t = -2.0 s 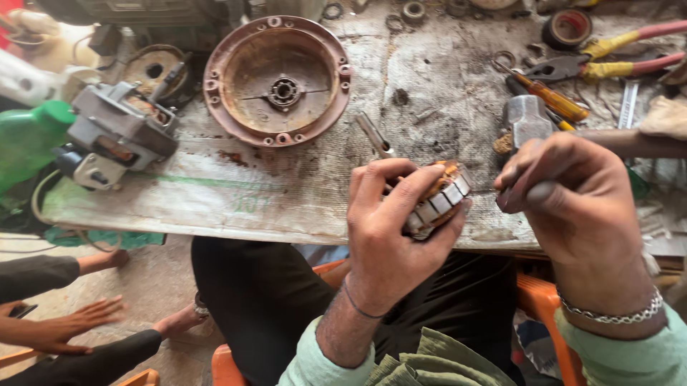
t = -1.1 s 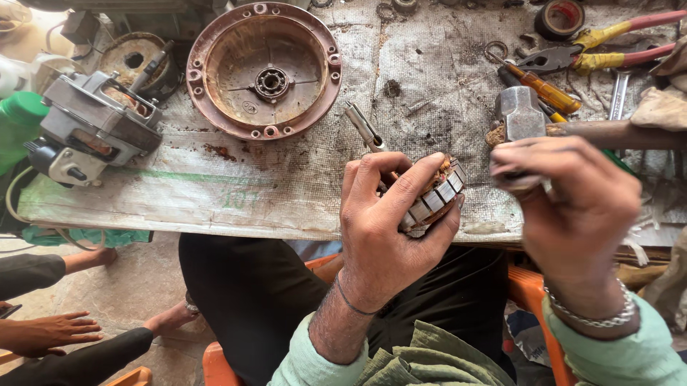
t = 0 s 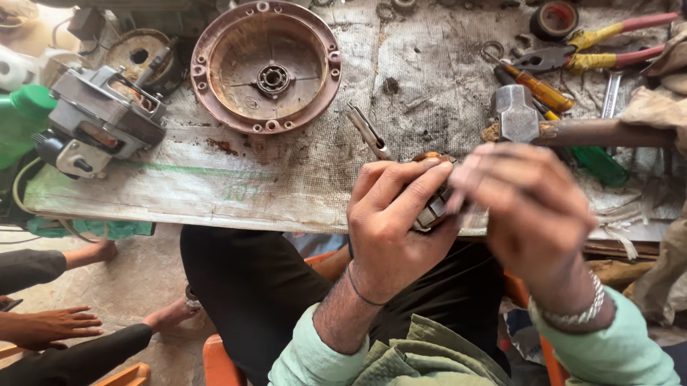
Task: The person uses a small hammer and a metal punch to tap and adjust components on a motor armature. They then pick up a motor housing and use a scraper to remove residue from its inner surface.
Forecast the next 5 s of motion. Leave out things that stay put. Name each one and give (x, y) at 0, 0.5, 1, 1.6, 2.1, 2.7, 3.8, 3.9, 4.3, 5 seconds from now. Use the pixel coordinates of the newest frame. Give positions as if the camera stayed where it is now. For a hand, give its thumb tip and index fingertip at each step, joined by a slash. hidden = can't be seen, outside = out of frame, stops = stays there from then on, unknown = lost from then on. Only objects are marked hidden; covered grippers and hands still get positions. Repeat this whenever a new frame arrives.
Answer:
copper-wound motor armature with shaft: (425, 191) (438, 156) (440, 159) (437, 175) (441, 191) (436, 203) (420, 220) (424, 221) (421, 221) (426, 221)
folded reddish-brown sandpaper: (457, 199) (484, 150) (475, 172) (469, 205) (478, 225) (469, 245) (446, 254) (467, 224) (445, 256) (460, 244)
left hand: (453, 204)/(447, 166) (466, 168)/(447, 124) (477, 173)/(463, 132) (477, 184)/(463, 141) (485, 205)/(466, 162) (473, 211)/(464, 176) (459, 234)/(440, 200) (457, 231)/(441, 199) (458, 235)/(444, 199) (459, 232)/(448, 199)
right hand: (488, 184)/(459, 173) (506, 143)/(481, 124) (514, 147)/(482, 131) (514, 169)/(483, 153) (508, 189)/(481, 173) (510, 196)/(483, 187) (477, 222)/(458, 212) (483, 221)/(461, 207) (468, 231)/(448, 217) (480, 225)/(457, 214)

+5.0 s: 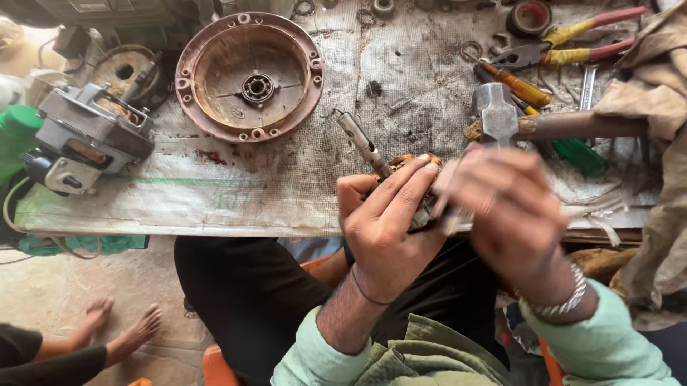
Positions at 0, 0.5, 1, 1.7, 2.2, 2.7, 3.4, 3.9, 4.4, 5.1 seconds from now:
copper-wound motor armature with shaft: (410, 191) (418, 196) (414, 190) (413, 190) (404, 191) (391, 188) (395, 182) (399, 184) (413, 189) (418, 187)
folded reddish-brown sandpaper: (447, 211) (465, 177) (458, 175) (445, 212) (498, 163) (492, 163) (487, 158) (492, 157) (458, 194) (460, 193)
left hand: (446, 202)/(431, 163) (448, 201)/(432, 166) (449, 196)/(429, 162) (451, 197)/(434, 160) (440, 195)/(421, 167) (427, 200)/(403, 165) (427, 196)/(402, 153) (433, 195)/(406, 156) (449, 197)/(434, 160) (453, 200)/(439, 150)
right hand: (466, 190)/(441, 177) (486, 182)/(457, 170) (469, 172)/(443, 152) (469, 179)/(447, 161) (506, 156)/(491, 138) (482, 161)/(479, 148) (507, 155)/(487, 155) (504, 153)/(489, 141) (481, 173)/(456, 157) (489, 177)/(461, 161)

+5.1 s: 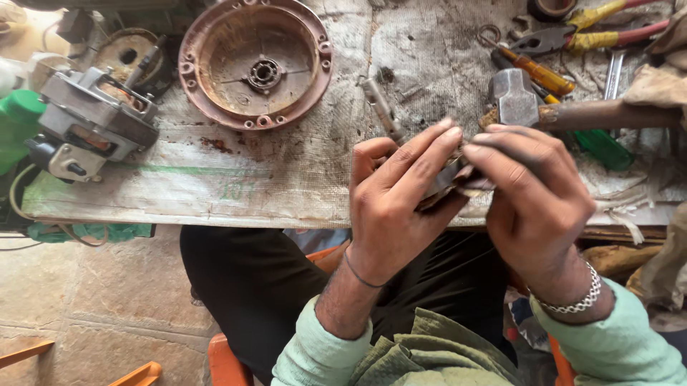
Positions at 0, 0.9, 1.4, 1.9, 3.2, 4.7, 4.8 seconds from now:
copper-wound motor armature with shaft: (427, 172) (418, 190) (420, 189) (429, 185) (436, 181) (395, 184) (401, 181)
folded reddish-brown sandpaper: (472, 178) (466, 206) (450, 214) (449, 231) (467, 205) (441, 201) (428, 221)
left hand: (464, 186)/(452, 131) (455, 204)/(429, 151) (467, 198)/(446, 155) (466, 191)/(450, 148) (469, 190)/(457, 148) (426, 199)/(412, 149) (428, 197)/(415, 144)
right hand: (505, 161)/(475, 143) (496, 179)/(466, 167) (499, 187)/(468, 170) (494, 187)/(466, 176) (495, 185)/(469, 170) (467, 201)/(451, 181) (472, 200)/(452, 179)

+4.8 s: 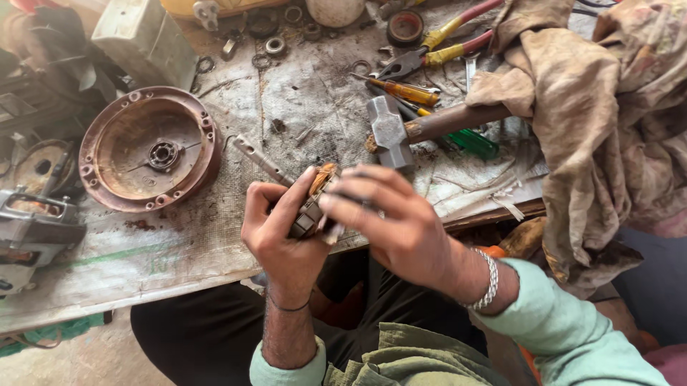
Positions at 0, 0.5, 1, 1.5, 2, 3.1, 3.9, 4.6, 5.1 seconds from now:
copper-wound motor armature with shaft: (309, 200) (322, 202) (327, 200) (325, 202) (325, 202) (325, 197) (311, 209) (317, 207) (316, 206)
folded reddish-brown sandpaper: (331, 228) (357, 184) (348, 192) (343, 225) (342, 239) (349, 219) (352, 182) (342, 217) (353, 185)
left hand: (340, 207)/(308, 168) (351, 202)/(317, 168) (352, 206)/(328, 169) (353, 203)/(325, 166) (358, 207)/(326, 170) (352, 197)/(326, 161) (341, 212)/(309, 183) (352, 216)/(320, 179) (344, 215)/(314, 181)
right hand: (366, 202)/(335, 191) (379, 178)/(349, 165) (360, 183)/(327, 171) (379, 191)/(348, 182) (377, 196)/(349, 194) (385, 181)/(347, 175) (372, 176)/(339, 166) (371, 196)/(330, 187) (383, 188)/(340, 175)

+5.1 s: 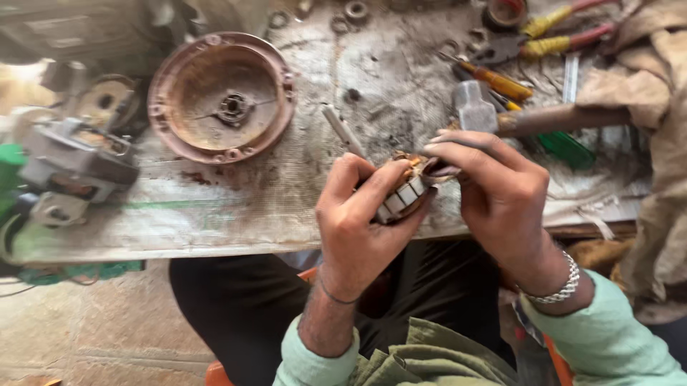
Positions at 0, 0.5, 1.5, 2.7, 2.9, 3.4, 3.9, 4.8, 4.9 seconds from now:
copper-wound motor armature with shaft: (395, 189) (384, 173) (392, 189) (388, 182) (383, 185) (381, 184) (379, 183) (374, 187) (372, 188)
folded reddish-brown sandpaper: (441, 172) (442, 153) (426, 177) (431, 179) (424, 183) (414, 202) (418, 198) (415, 176) (412, 191)
left hand: (421, 203)/(403, 160) (415, 184)/(369, 148) (418, 198)/(403, 160) (423, 191)/(391, 154) (417, 193)/(387, 161) (414, 191)/(391, 155) (416, 188)/(387, 155) (405, 201)/(376, 156) (403, 203)/(376, 160)
right hand: (473, 180)/(433, 158) (452, 155)/(436, 136) (460, 178)/(423, 156) (459, 166)/(425, 150) (450, 162)/(420, 144) (455, 170)/(417, 155) (455, 165)/(420, 153) (438, 162)/(409, 146) (437, 167)/(404, 153)

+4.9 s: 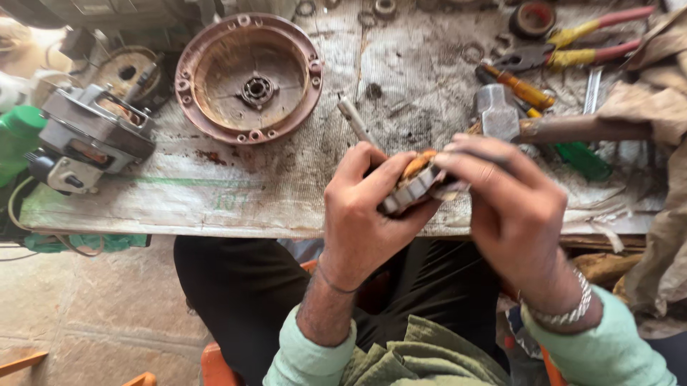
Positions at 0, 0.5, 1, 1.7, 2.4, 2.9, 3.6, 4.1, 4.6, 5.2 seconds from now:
folded reddish-brown sandpaper: (451, 188) (445, 199) (452, 184) (467, 155) (459, 166) (447, 188) (446, 190) (459, 169) (440, 181) (438, 203)
left hand: (438, 200)/(417, 154) (446, 194)/(427, 153) (444, 196)/(428, 155) (450, 190)/(416, 146) (446, 192)/(428, 154) (443, 190)/(428, 152) (440, 184)/(428, 148) (445, 184)/(417, 146) (436, 192)/(422, 154) (438, 193)/(424, 153)
right hand: (478, 166)/(449, 148) (477, 173)/(442, 147) (484, 173)/(449, 149) (480, 154)/(462, 135) (480, 161)/(450, 141) (478, 174)/(450, 151) (483, 172)/(453, 147) (484, 162)/(458, 142) (478, 175)/(447, 148) (476, 173)/(444, 150)

